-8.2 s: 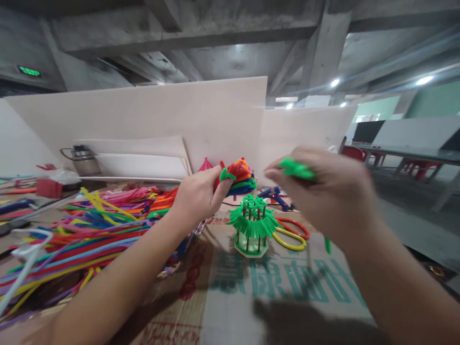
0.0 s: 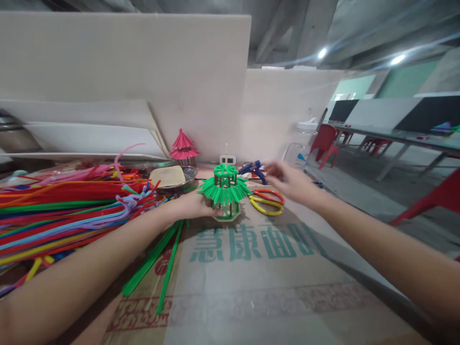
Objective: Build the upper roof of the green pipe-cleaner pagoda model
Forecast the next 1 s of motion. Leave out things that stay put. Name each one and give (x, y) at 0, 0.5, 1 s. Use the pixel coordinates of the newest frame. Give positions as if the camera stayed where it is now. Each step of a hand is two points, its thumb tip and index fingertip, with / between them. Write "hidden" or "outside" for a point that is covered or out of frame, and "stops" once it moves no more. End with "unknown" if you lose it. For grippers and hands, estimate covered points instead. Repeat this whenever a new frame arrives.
left hand: (225, 214)/(230, 196) (236, 213)/(231, 205) (232, 219)/(234, 204)
right hand: (266, 177)/(264, 171) (274, 198)/(264, 188) (281, 201)/(270, 193)

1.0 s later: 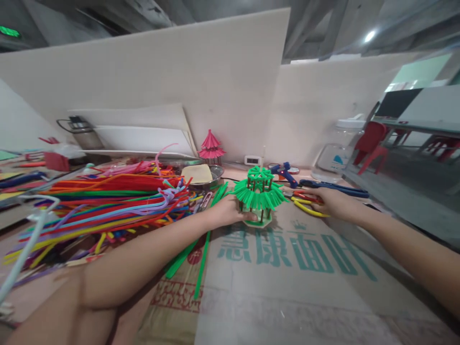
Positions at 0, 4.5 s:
right hand: (312, 205)/(299, 196) (266, 217)/(275, 222)

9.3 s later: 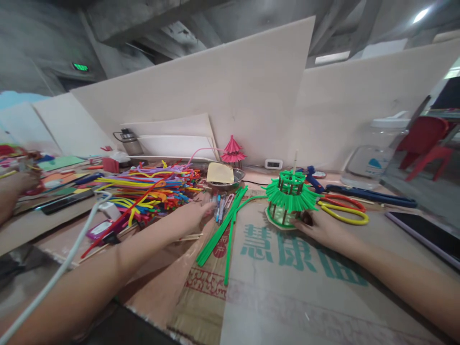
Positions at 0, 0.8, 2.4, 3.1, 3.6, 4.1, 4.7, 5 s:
single green pipe cleaner: hidden hidden hidden hidden hidden hidden (232, 171) (264, 178)
left hand: (199, 223)/(217, 210) (291, 217)/(291, 203) (278, 217)/(276, 209) (243, 207)/(237, 207) (240, 198)/(232, 202) (236, 193)/(228, 198) (240, 153)/(234, 163) (271, 173)/(258, 188)
right hand: (291, 217)/(302, 223) (293, 213)/(292, 214) (303, 204)/(298, 197) unknown

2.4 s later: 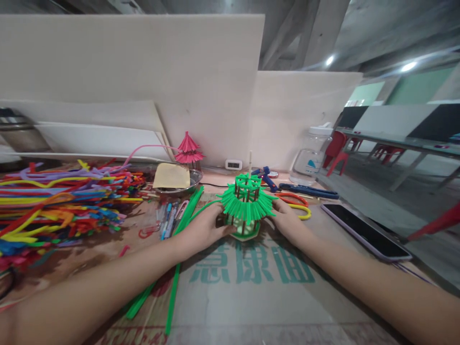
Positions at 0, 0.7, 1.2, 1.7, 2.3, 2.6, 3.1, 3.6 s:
single green pipe cleaner: hidden hidden hidden hidden (174, 180) (211, 190) (269, 168) (254, 152)
left hand: (237, 227)/(235, 218) (199, 219)/(192, 221) (195, 209)/(185, 216) (190, 203)/(181, 210) (184, 156)/(178, 169) (219, 184)/(204, 204) (272, 181)/(258, 194) (222, 138)/(237, 144)

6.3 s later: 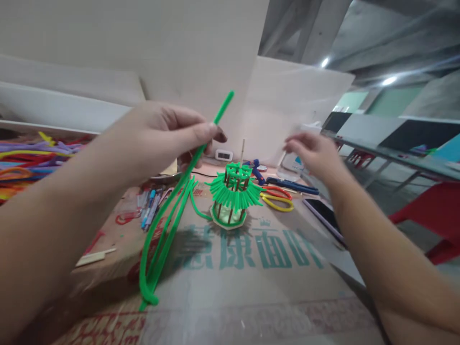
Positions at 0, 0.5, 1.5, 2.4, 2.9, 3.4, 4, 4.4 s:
green pipe-cleaner pagoda: (234, 195) (234, 195) (234, 196) (235, 196) (237, 196) (237, 196) (242, 201) (249, 207)
single green pipe cleaner: (172, 192) (168, 207) (172, 209) (180, 197) (181, 197) (181, 197) (179, 203) (177, 209)
left hand: (218, 130)/(217, 144) (215, 147)/(218, 150) (239, 186)/(232, 171) (240, 162)/(239, 164) (243, 162)/(238, 163) (246, 161)/(242, 162) (235, 203)/(241, 179) (240, 214)/(256, 180)
right hand: (282, 148)/(281, 146) (270, 154)/(267, 149) (235, 136)/(238, 150) (242, 139)/(241, 153) (242, 132)/(242, 148) (246, 140)/(242, 146) (251, 147)/(245, 155) (263, 163)/(249, 168)

